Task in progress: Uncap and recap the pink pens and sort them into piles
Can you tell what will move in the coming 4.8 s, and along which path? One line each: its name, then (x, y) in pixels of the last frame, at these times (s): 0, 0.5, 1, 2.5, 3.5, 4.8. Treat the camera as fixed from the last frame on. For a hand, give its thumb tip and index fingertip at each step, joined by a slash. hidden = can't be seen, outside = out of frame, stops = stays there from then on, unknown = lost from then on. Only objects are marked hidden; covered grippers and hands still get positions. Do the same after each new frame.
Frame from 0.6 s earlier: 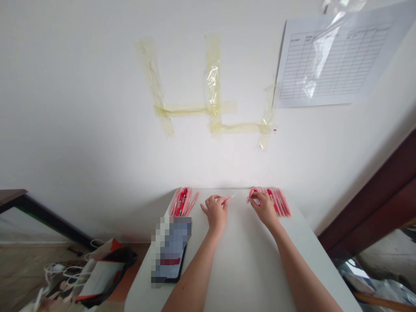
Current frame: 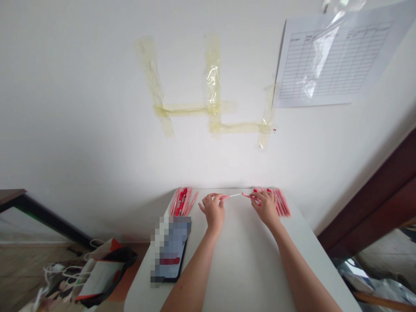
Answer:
pink pen: (228, 197) (234, 198) (235, 202) stops
right hand: (253, 200)/(250, 197) (250, 202)/(247, 199) (246, 202)/(244, 200) (244, 203)/(245, 199) (245, 202)/(248, 199) (248, 200)/(249, 200)

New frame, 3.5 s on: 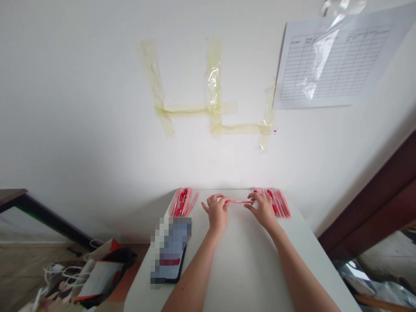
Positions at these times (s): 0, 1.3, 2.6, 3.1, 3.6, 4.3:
pink pen: (239, 202) (239, 202) (240, 202) (241, 201) (261, 207) (262, 209)
left hand: (228, 204)/(230, 202) (230, 204)/(230, 203) (230, 205)/(229, 205) (233, 205)/(231, 205) (239, 214)/(237, 205) (239, 214)/(238, 204)
right hand: (246, 203)/(248, 200) (249, 201)/(249, 201) (248, 201)/(249, 201) (249, 199)/(253, 198) (273, 189)/(268, 196) (274, 195)/(274, 203)

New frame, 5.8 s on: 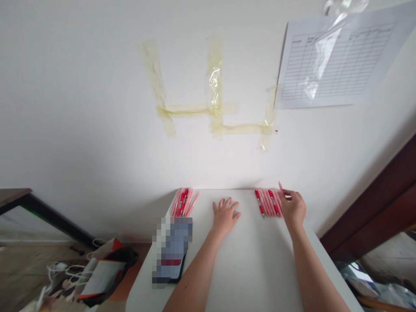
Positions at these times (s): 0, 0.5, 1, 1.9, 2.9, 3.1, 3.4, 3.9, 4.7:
pink pen: (283, 192) (282, 196) (282, 195) (287, 203) stops
pink pen: (194, 204) (194, 204) (194, 204) (193, 205) (200, 203) (209, 201) (227, 202) (237, 205) (239, 201)
left hand: (239, 214)/(239, 204) (239, 214)/(239, 204) (239, 214)/(239, 204) (210, 202)/(212, 200) (205, 203)/(207, 200) (214, 201)/(216, 199) (231, 205)/(233, 201) (236, 208)/(237, 204) (228, 204)/(230, 201)
right hand: (281, 192)/(282, 192) (281, 198)/(280, 199) (280, 197)/(280, 196) (241, 208)/(237, 208) (243, 207)/(239, 208) (243, 206)/(239, 205) (245, 204)/(242, 198) (246, 203)/(244, 203) (253, 200)/(250, 200)

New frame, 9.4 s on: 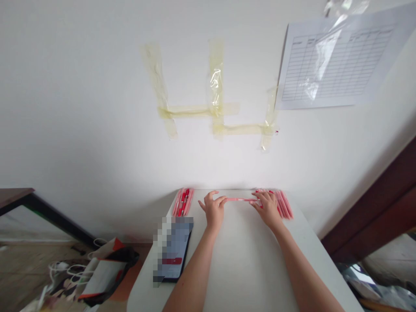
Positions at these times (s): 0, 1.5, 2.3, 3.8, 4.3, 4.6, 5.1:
pink pen: (239, 199) (238, 200) (228, 197) (227, 202) (230, 201) (232, 204) (234, 208)
pink pen cap: hidden hidden (255, 197) (249, 206) stops
left hand: (225, 200)/(227, 199) (224, 201)/(226, 199) (219, 200)/(221, 199) (225, 206)/(224, 206) (235, 215)/(233, 211) (237, 220)/(234, 217) (236, 216)/(233, 215)
right hand: (252, 202)/(252, 197) (253, 202)/(254, 201) (262, 199)/(260, 199) (255, 204)/(253, 204) (255, 204)/(254, 204) (254, 207)/(252, 206) (254, 222)/(247, 219)

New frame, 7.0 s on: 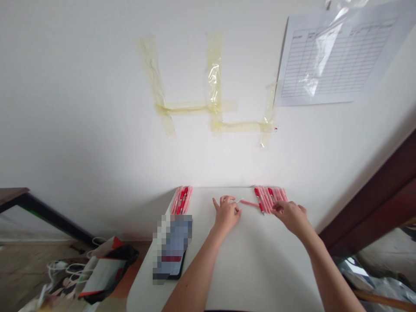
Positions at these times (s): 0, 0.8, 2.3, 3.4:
pink pen cap: (249, 204) (249, 204) (247, 203) (252, 212)
right hand: (275, 210)/(273, 210) (247, 215)/(246, 210) (252, 206)/(248, 202) (259, 209)/(249, 210)

